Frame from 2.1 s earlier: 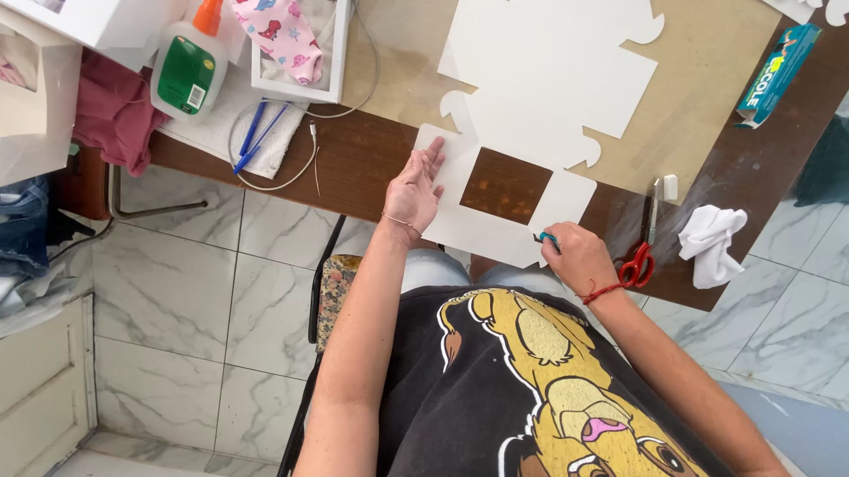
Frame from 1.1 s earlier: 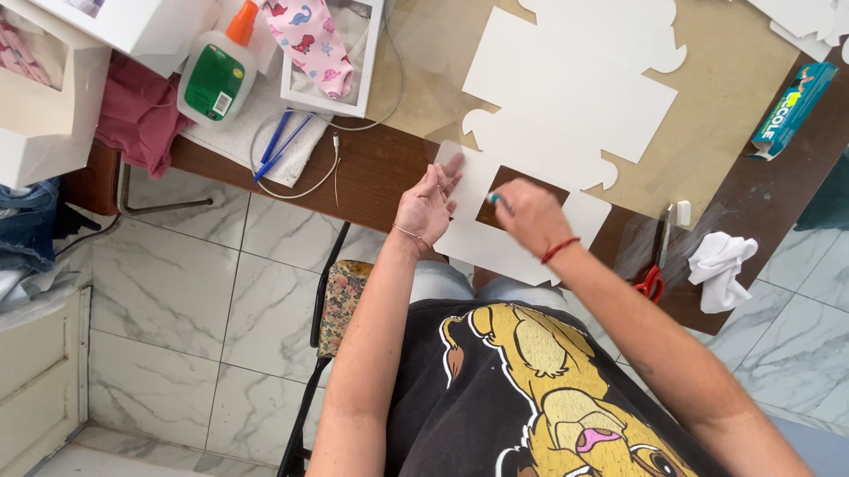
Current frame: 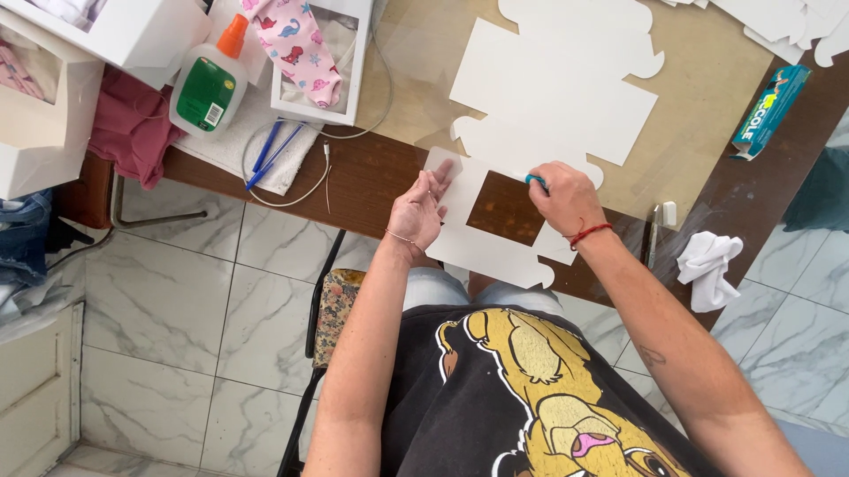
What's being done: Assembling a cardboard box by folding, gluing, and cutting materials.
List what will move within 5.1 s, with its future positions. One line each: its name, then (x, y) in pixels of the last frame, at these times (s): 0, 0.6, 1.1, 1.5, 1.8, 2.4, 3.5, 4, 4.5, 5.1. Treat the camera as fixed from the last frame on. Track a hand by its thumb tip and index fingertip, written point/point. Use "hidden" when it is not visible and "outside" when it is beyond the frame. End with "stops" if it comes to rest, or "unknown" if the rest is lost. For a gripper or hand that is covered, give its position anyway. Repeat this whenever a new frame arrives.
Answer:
small teal glue tube: (536, 182) (582, 203) (634, 217) (625, 227) stops
clear plastic window sheet: (438, 146) (440, 148) (520, 198) (529, 209) (526, 209) (524, 208) (522, 209) (524, 209) (527, 209) (512, 202)
crumpled white cloth: (708, 268) (708, 268) (708, 268) (708, 268) (708, 268) (708, 268) (708, 268) (708, 268) (711, 257) (493, 166)
left hand: (422, 167)/(435, 179) (423, 167)/(436, 177) (470, 199)/(466, 207) (490, 213)/(482, 218) (477, 212)/(476, 211) (472, 212)/(463, 210) (472, 212)/(460, 210) (472, 214)/(457, 211) (500, 235)/(512, 220) (511, 251)/(517, 222)
right hand: (532, 182)/(531, 180) (580, 202)/(577, 198) (629, 219)/(645, 208) (566, 218)/(570, 211) (559, 215)/(569, 213) (553, 214)/(566, 212) (552, 214)/(564, 214) (549, 216)/(569, 220) (711, 263)/(724, 267) (488, 168)/(489, 163)

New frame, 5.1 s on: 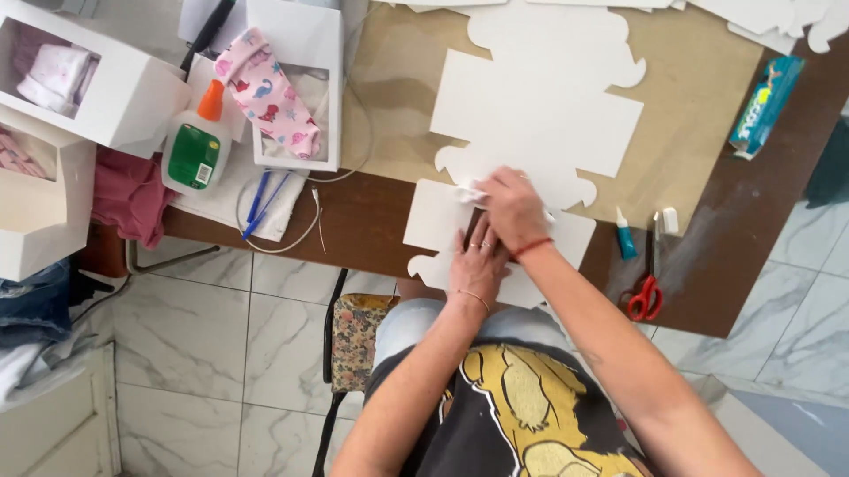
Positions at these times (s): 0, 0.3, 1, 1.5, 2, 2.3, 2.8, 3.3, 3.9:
flat white die-cut box blank with window: (528, 142) (528, 142) (528, 142) (529, 144) (543, 148) (547, 148) (544, 150) (542, 144) (523, 146)
crumpled white cloth: (480, 192) (521, 198) (541, 254) (525, 265) (539, 279) (460, 252) (551, 243) (466, 195) (452, 243)
left hand: (509, 273)/(512, 244) (501, 269)/(513, 231) (506, 237)/(513, 227) (491, 231)/(499, 229) (485, 240)/(502, 226) (468, 230)/(494, 218) (495, 256)/(502, 245) (523, 303)/(514, 254) (546, 300)/(522, 242)
right hand: (476, 195)/(476, 190) (516, 203)/(524, 197) (540, 261)/(546, 256) (520, 274)/(528, 266) (537, 287)/(545, 280) (452, 247)/(462, 241) (547, 240)/(556, 232) (474, 198)/(471, 200) (446, 246)/(449, 248)

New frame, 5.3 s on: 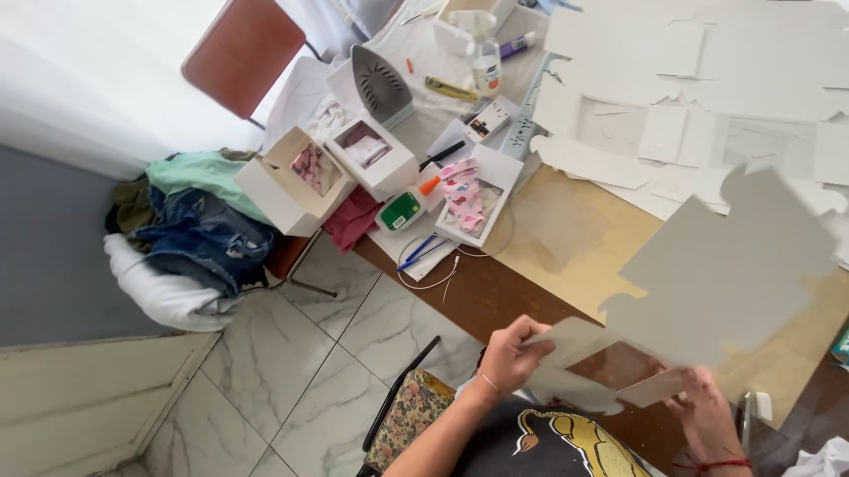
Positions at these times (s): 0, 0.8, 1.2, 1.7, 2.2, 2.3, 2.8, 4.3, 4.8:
flat white die-cut box blank with window: (703, 298) (713, 147) stops
clear plastic window sheet: (616, 367) (672, 193) stops
white window box with cream interior and hinged lid: (295, 182) (289, 183) (299, 198) (517, 296) (591, 327) (593, 330) (569, 310) (640, 321) (642, 323)
left hand: (551, 343)/(546, 342) (298, 198)/(236, 210) (283, 226)/(246, 228) (472, 278)/(486, 257) (548, 309)/(539, 270) (550, 313)/(537, 270) (560, 324)/(527, 265) (597, 342)/(573, 264) (597, 340)/(573, 262)
right hand: (690, 368)/(675, 370) (762, 254)/(750, 273) (570, 259)/(573, 247) (571, 349)/(575, 279) (622, 418)/(619, 351) (622, 421)/(624, 350) (676, 411)/(668, 330) (710, 389)/(706, 337) (742, 397)/(727, 342)

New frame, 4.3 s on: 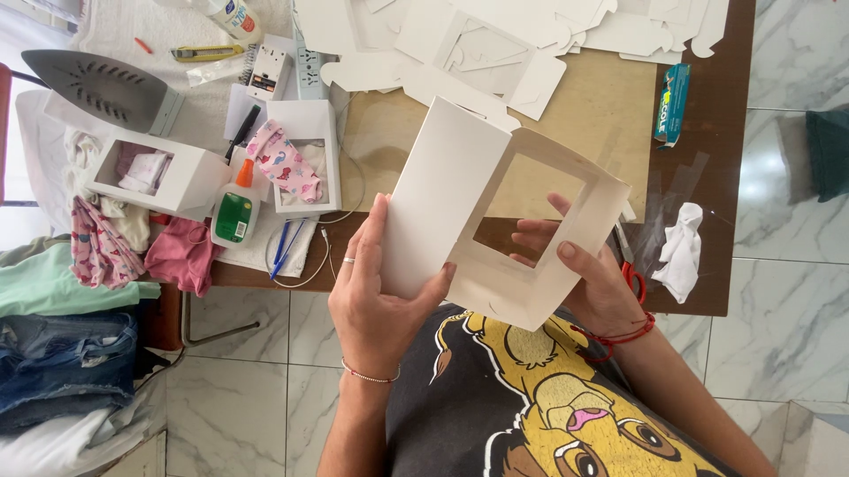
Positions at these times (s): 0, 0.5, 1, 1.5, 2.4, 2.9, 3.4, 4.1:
white window box with cream interior and hinged lid: (494, 212) (497, 213) (477, 216) (466, 238) (477, 226) (481, 223) (469, 229) (470, 220)
left hand: (449, 266)/(380, 203) (448, 264)/(380, 200) (459, 244)/(464, 225) (487, 226)/(473, 197) (525, 269)/(502, 255) (517, 252)/(518, 254) (516, 251)/(517, 246) (512, 230)/(509, 236)
right hand: (565, 249)/(552, 196) (593, 240)/(569, 190) (541, 239)/(555, 192) (512, 226)/(522, 210) (528, 240)/(526, 210) (523, 248)/(531, 221) (526, 248)/(525, 230) (506, 252)/(533, 244)

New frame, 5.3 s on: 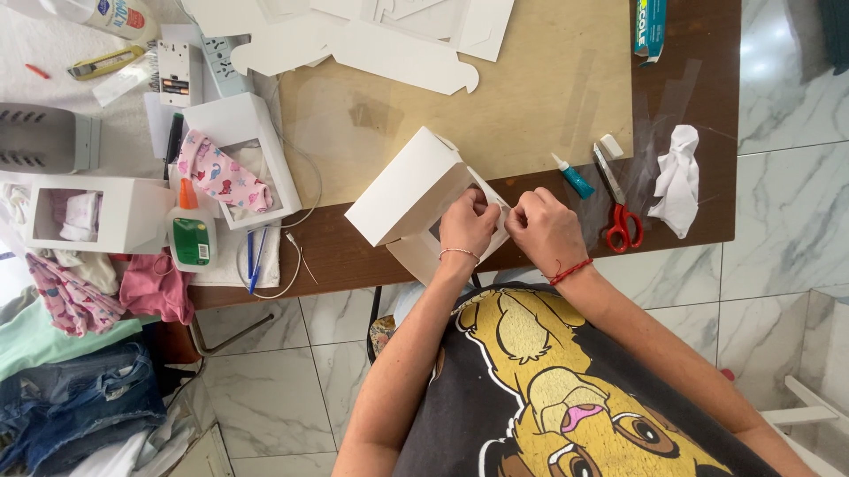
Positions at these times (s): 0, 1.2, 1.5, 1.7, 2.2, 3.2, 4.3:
white window box with cream interior and hinged lid: (427, 205) (439, 219) (439, 218) (441, 218) (434, 216) (446, 164) (421, 163)
left hand: (494, 212)/(490, 206) (494, 214)/(488, 213) (500, 213)/(493, 213) (501, 214)/(493, 213) (503, 214)/(494, 216) (437, 234)/(444, 231) (460, 218)/(459, 216)
right hand: (516, 212)/(524, 221) (511, 212)/(518, 217) (513, 214)/(519, 219) (512, 217)/(519, 221) (514, 214)/(519, 219) (498, 181)/(509, 157) (475, 225)/(484, 231)

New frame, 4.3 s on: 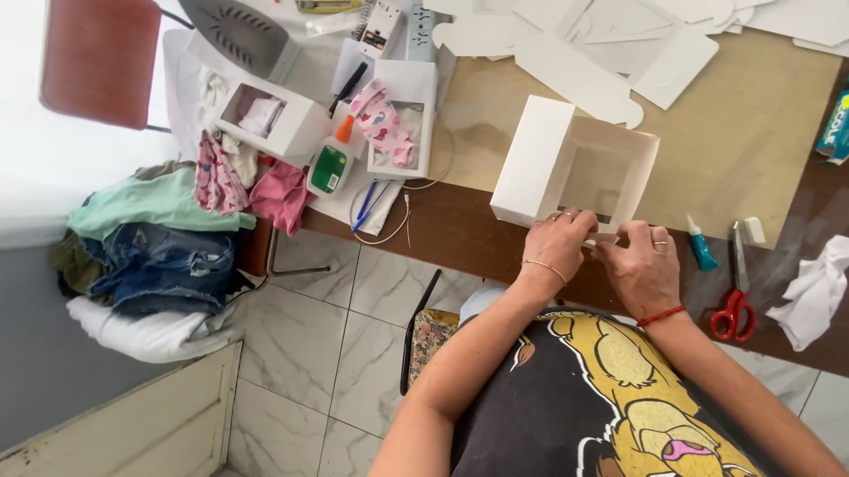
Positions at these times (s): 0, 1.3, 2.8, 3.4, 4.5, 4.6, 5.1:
right hand: (599, 244)/(606, 253) (602, 236)/(612, 247) (609, 233)/(613, 238) (605, 235)/(615, 241) (599, 242)/(605, 246) (600, 242)/(605, 246) (654, 250)/(650, 259)

